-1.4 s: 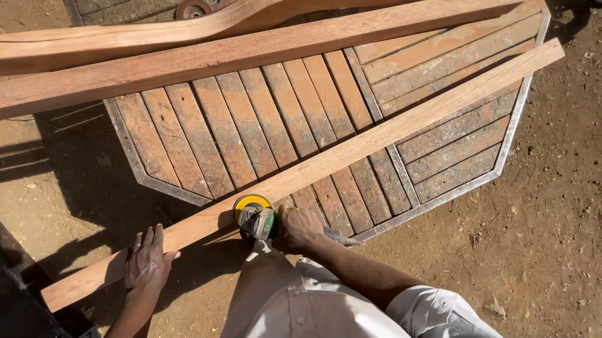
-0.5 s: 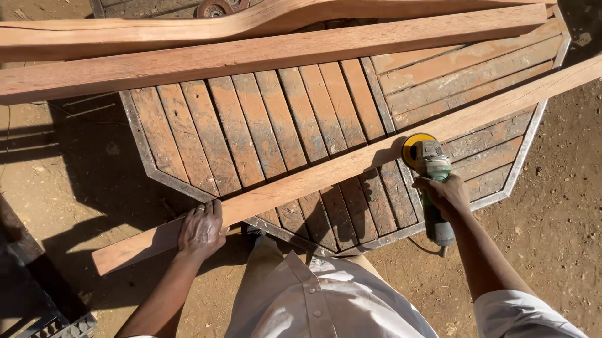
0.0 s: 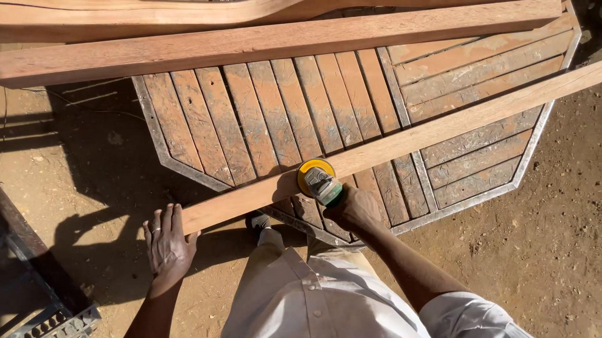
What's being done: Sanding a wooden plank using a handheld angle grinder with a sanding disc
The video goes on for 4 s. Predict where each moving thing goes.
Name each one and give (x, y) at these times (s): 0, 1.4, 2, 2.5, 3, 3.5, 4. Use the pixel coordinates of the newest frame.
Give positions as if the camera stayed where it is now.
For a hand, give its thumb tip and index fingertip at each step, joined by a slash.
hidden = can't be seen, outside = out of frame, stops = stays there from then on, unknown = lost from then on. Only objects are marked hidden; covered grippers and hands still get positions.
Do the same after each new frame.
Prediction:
long straight wooden plank: (414, 139) (414, 139) (416, 138) (415, 139) (408, 141) (417, 142) (398, 152)
green angle grinder with yellow sanding disc: (329, 192) (352, 173) (324, 197) (409, 185) (284, 217) (400, 195) (247, 224)
left hand: (197, 235)/(177, 207) (179, 239)/(165, 214) (178, 241)/(164, 212) (181, 241)/(167, 215) (183, 240)/(165, 208) (176, 237)/(164, 207) (100, 221)/(158, 208)
right hand: (338, 213)/(341, 196) (343, 192)/(356, 182) (320, 213)/(331, 200) (391, 190)/(407, 194) (315, 230)/(303, 218) (381, 199)/(400, 208) (269, 221)/(273, 231)

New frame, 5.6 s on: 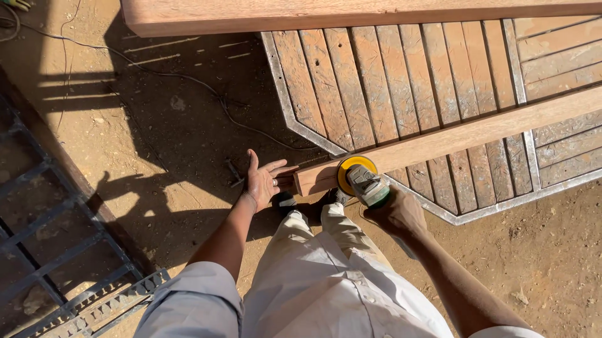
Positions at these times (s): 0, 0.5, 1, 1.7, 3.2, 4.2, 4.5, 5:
long straight wooden plank: (527, 117) (531, 117) (523, 120) (532, 119) (551, 110) (530, 95) (526, 99) (526, 99)
green angle grinder with yellow sanding disc: (373, 191) (423, 193) (327, 210) (334, 211) (480, 233) (358, 181) (362, 181) (425, 161)
left hand: (248, 149)/(287, 160) (251, 146)/(289, 161) (249, 145)/(284, 163) (254, 147)/(285, 162) (304, 165)/(293, 161) (253, 141)/(282, 157) (253, 135)/(286, 156) (249, 138)/(287, 157)
right hand: (361, 210)/(383, 202) (404, 202)/(422, 203) (344, 228)/(347, 213) (335, 236)/(346, 214) (457, 232)/(470, 245) (368, 203)/(375, 188) (360, 203)/(370, 189) (413, 176)/(428, 174)

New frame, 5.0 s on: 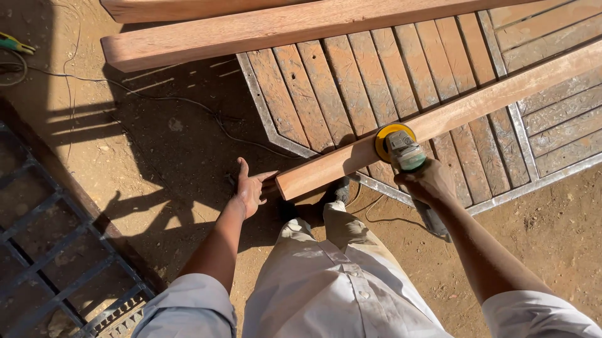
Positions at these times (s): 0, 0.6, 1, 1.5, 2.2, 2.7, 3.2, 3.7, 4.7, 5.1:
long straight wooden plank: (503, 93) (503, 93) (503, 93) (505, 90) (472, 107) (456, 118) (460, 114) (442, 121) (435, 123) (403, 134)
green angle grinder with yellow sanding disc: (410, 162) (435, 164) (370, 185) (445, 164) (515, 176) (393, 172) (448, 139) (398, 168) (434, 145) (517, 127)
left hand: (236, 156)/(278, 169) (184, 201)/(214, 199) (230, 148)/(260, 150) (271, 158)/(266, 148) (300, 198)/(293, 168) (255, 217)/(244, 191) (257, 216)/(239, 193) (275, 208)/(261, 181) (349, 177)/(343, 149) (288, 200)/(282, 168)
right hand: (399, 179)/(415, 175) (415, 170)/(432, 172) (359, 202)/(381, 194) (424, 170)/(442, 172) (492, 179)/(504, 186) (392, 193)/(400, 179) (430, 157)/(440, 159) (398, 188)/(412, 173) (439, 166)/(448, 151) (502, 140)/(511, 139)

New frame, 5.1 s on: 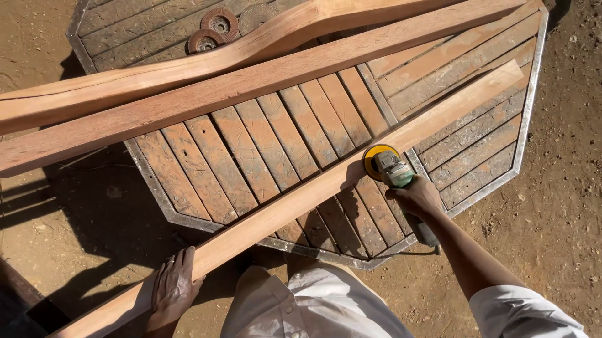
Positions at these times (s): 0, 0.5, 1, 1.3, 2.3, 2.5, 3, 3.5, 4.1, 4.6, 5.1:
long straight wooden plank: (296, 200) (292, 201) (288, 205) (282, 208) (333, 178) (336, 178) (338, 178) (338, 177) (336, 179) (327, 180) (341, 181)
green angle grinder with yellow sanding disc: (400, 178) (357, 198) (424, 175) (390, 176) (512, 120) (424, 162) (517, 111) (444, 135) (574, 88) (523, 172) (574, 182)
left hand: (202, 278)/(191, 247) (219, 264)/(205, 230) (223, 263)/(212, 230) (224, 263)/(209, 227) (331, 173)/(310, 165) (327, 168)/(312, 158) (349, 180)/(327, 168) (342, 184)/(322, 171) (346, 184)/(323, 171) (330, 201)/(311, 163) (338, 187)/(337, 169)
right hand: (387, 193)/(400, 188) (355, 222)/(367, 202) (406, 183)/(421, 189) (374, 193)/(390, 190) (492, 126)/(507, 130) (433, 182)/(436, 170) (508, 122)/(517, 121) (453, 150)/(455, 135) (553, 94)/(564, 98) (508, 180)/(508, 179) (554, 187)/(558, 188)

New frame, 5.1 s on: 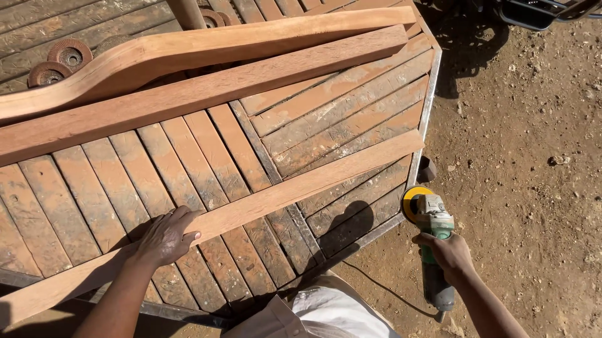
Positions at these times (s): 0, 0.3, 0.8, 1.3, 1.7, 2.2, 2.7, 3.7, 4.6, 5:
long straight wooden plank: (202, 226) (202, 227) (209, 222) (196, 227) (197, 231) (203, 229) (205, 224) (203, 221) (186, 222) (186, 222)
green angle grinder with yellow sanding disc: (436, 237) (436, 208) (270, 230) (391, 188) (472, 141) (456, 129) (422, 226) (304, 182) (442, 159) (402, 166)
left hand: (196, 234)/(202, 212) (190, 242)/(166, 224) (161, 279)/(134, 256) (161, 267)/(129, 254) (161, 265)/(130, 254) (162, 267)/(130, 252) (183, 269)/(149, 254) (200, 242)/(177, 224) (379, 241)/(362, 209) (402, 313)/(390, 256)
right hand: (417, 241)/(424, 242) (416, 210)/(423, 216) (299, 237)/(290, 225) (377, 204)/(392, 206) (450, 145)/(460, 145) (436, 141)/(445, 137) (396, 230)/(403, 229) (286, 201)/(306, 187) (419, 155)/(425, 159) (376, 160)/(385, 165)

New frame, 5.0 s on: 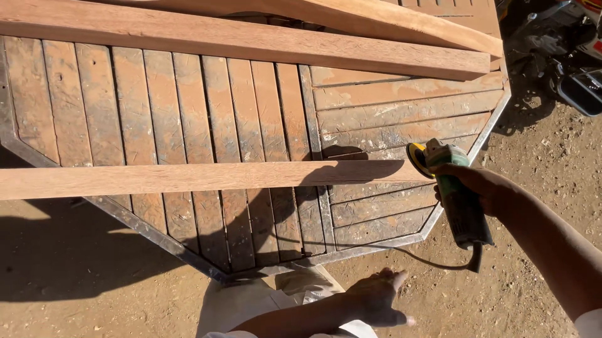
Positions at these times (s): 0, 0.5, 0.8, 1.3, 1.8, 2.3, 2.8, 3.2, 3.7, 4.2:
long straight wooden plank: (198, 177) (198, 177) (198, 177) (198, 177) (198, 177) (198, 177) outside outside (64, 157) outside
green angle grinder with yellow sanding disc: (454, 186) (402, 170) (388, 168) (226, 168) outside outside outside outside (180, 165) (27, 150)
left hand: (416, 323)/(409, 268) (313, 260)/(310, 258) (217, 275)/(206, 278) (16, 314)/outside outside outside outside outside outside outside
right hand: (432, 171)/(435, 179) (380, 158)/(388, 165) (365, 161)/(376, 171) (202, 169)/(221, 175) outside outside outside outside (159, 156)/(182, 165) (3, 151)/(38, 159)

